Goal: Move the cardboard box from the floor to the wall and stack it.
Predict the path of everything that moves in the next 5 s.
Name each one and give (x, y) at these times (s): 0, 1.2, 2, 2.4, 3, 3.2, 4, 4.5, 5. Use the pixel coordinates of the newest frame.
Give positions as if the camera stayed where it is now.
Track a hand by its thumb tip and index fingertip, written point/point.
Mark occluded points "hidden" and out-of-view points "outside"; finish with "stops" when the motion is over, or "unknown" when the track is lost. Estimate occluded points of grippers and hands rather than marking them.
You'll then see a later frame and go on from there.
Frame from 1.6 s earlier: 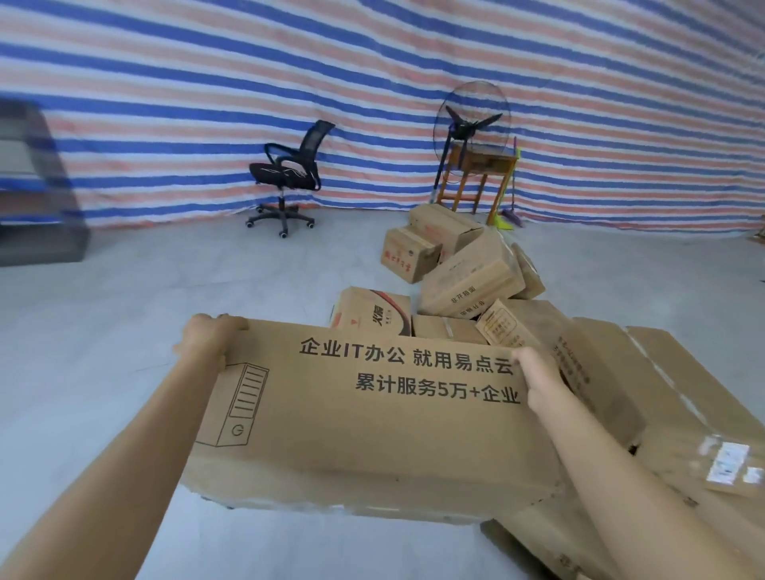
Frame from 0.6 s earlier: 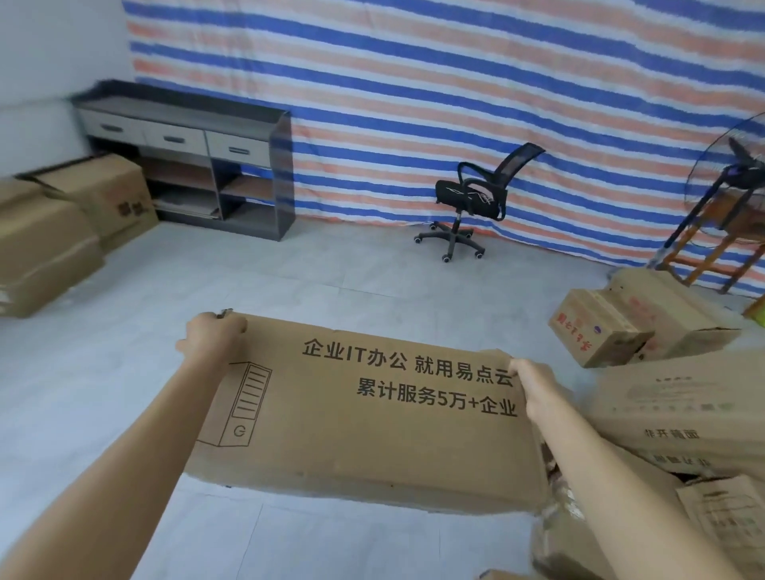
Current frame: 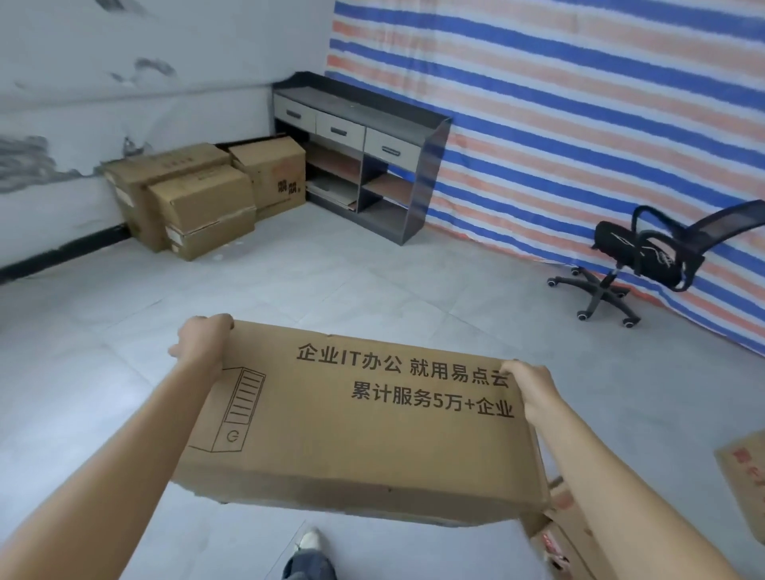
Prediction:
brown cardboard box with computer print: (365, 422) (308, 204) (271, 157) (272, 139) (241, 100) (224, 91) (170, 74) stops
left hand: (223, 329)/(222, 329) (204, 185)/(211, 190) (191, 137)/(193, 144) (201, 123)/(199, 131) (170, 94)/(176, 93) (151, 82)/(154, 88) (137, 85)/(112, 89) (130, 90)/(108, 96) (132, 88)/(114, 95)
right hand: (497, 374)/(499, 371) (361, 177)/(363, 179) (320, 138)/(323, 143) (311, 125)/(312, 130) (274, 89)/(275, 90) (256, 78)/(259, 74) (194, 78)/(198, 74) (188, 76)/(188, 72) (189, 77)/(189, 73)

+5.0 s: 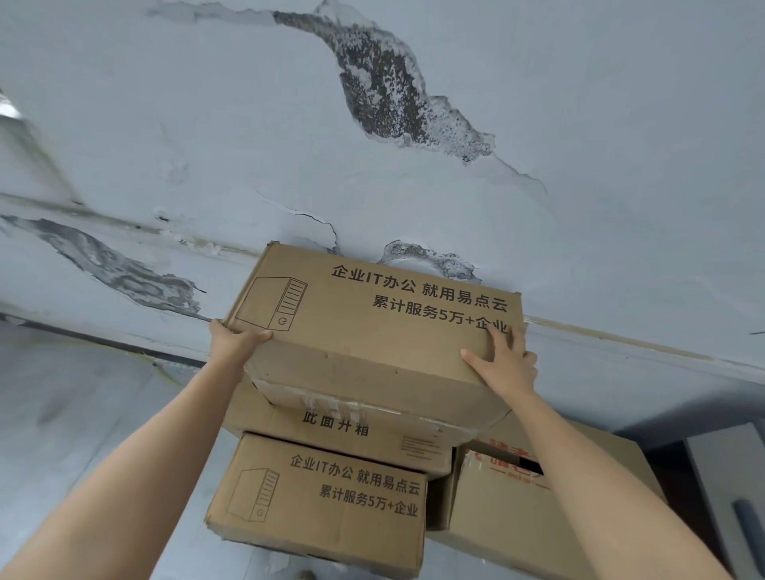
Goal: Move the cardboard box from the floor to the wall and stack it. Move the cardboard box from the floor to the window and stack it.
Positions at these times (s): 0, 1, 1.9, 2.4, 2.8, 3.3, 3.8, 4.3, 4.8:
brown cardboard box with computer print: (377, 341) (361, 405) hidden hidden hidden hidden hidden hidden hidden
left hand: (271, 331)/(229, 325) outside unknown
right hand: (462, 349)/(489, 323) outside unknown

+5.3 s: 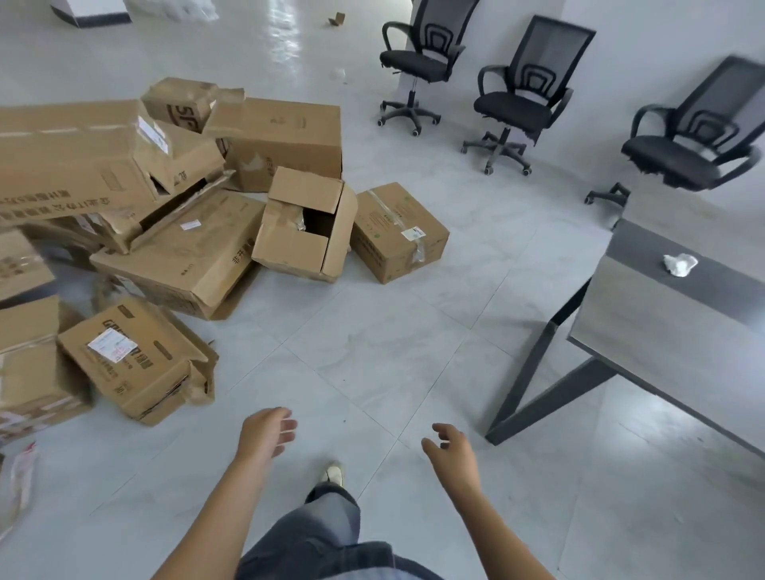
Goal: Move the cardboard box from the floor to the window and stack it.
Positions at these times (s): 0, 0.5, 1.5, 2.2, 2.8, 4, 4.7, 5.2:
left hand: (285, 414)/(293, 416) (362, 306)/(368, 308) (420, 164)/(422, 168) (469, 139)/(473, 139) (483, 129)/(485, 131) (451, 114)/(450, 115) (469, 149)/(465, 151) (441, 225)/(444, 237)
right hand: (426, 439)/(431, 424) (442, 336)/(446, 333) (484, 188)/(486, 189) (521, 160)/(523, 163) (530, 127)/(528, 128) (436, 90)/(428, 94) (433, 124)/(425, 129) (403, 192)/(388, 185)

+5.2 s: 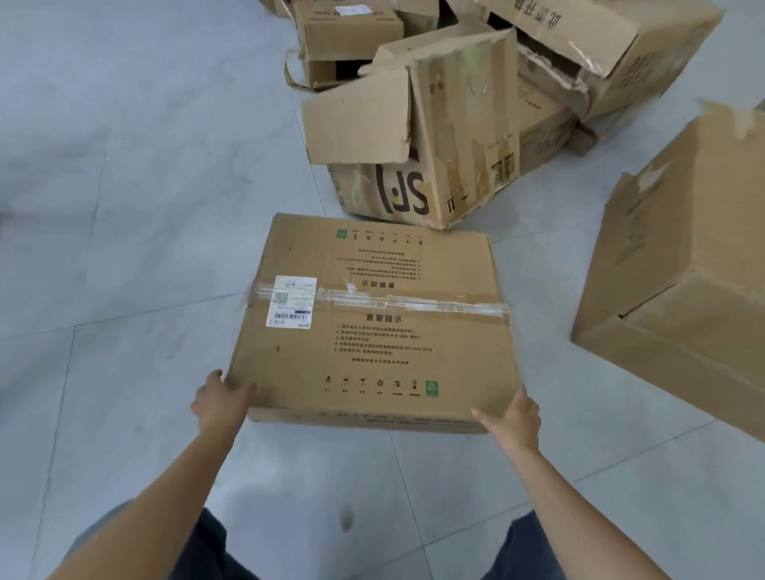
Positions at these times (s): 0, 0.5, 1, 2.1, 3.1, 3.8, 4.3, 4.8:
brown cardboard box with computer print: (377, 321) (377, 315) (380, 333) outside hidden outside outside outside
left hand: (252, 384)/(220, 373) (263, 386)/(230, 387) (211, 359)/(215, 359) unknown
right hand: (470, 409)/(520, 385) (470, 409)/(524, 382) (497, 403)/(540, 375) unknown

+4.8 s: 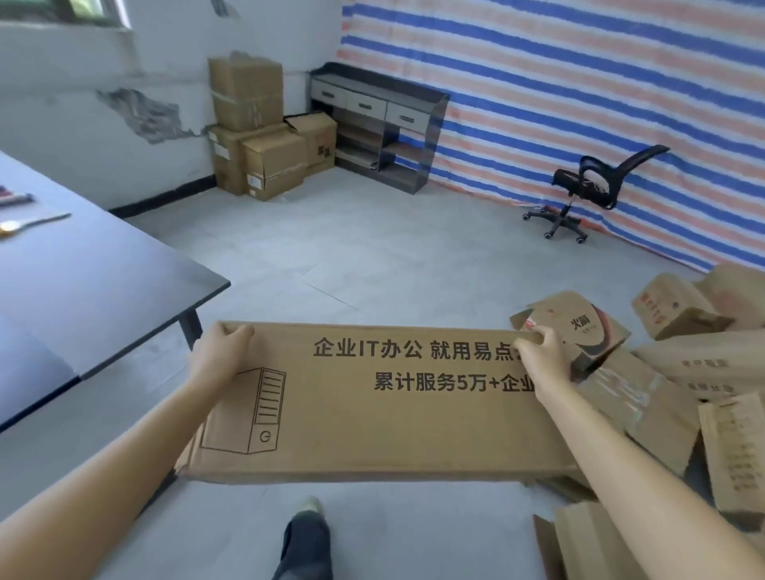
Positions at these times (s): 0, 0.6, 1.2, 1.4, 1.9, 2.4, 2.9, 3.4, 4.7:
brown cardboard box with computer print: (380, 402) (378, 287) (431, 241) (429, 224) (410, 185) (405, 156) (395, 139) (368, 126) (320, 86)
left hand: (248, 326)/(242, 338) (288, 237)/(281, 244) (363, 204)/(354, 212) (360, 194)/(355, 199) (352, 156)/(349, 161) (357, 131)/(353, 136) (349, 117)/(343, 121) (324, 108)/(320, 112) (291, 73)/(280, 78)
right hand: (517, 344)/(533, 325) (480, 255)/(491, 249) (498, 213)/(503, 211) (490, 196)/(495, 193) (458, 163)/(463, 163) (446, 143)/(453, 142) (423, 127)/(428, 126) (393, 114)/(398, 114) (332, 74)/(333, 74)

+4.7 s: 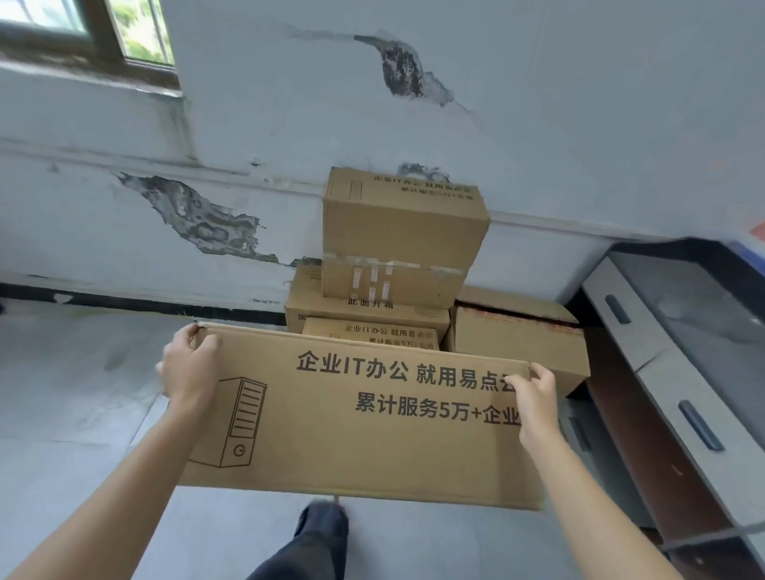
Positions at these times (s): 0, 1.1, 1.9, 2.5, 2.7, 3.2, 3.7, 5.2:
brown cardboard box with computer print: (361, 415) (406, 265) (401, 258) (389, 266) (403, 261) (395, 272) (396, 272) hidden
left hand: (211, 341)/(200, 324) (324, 230)/(314, 221) (321, 220)/(309, 229) (323, 236)/(311, 240) (336, 229)/(322, 241) (327, 244)/(309, 253) (323, 249)/(304, 245) outside
right hand: (509, 376)/(531, 362) (471, 248)/(487, 238) (463, 244)/(469, 234) (461, 258)/(467, 263) (469, 251)/(480, 255) (470, 261)/(490, 263) (443, 279)/(459, 274) outside

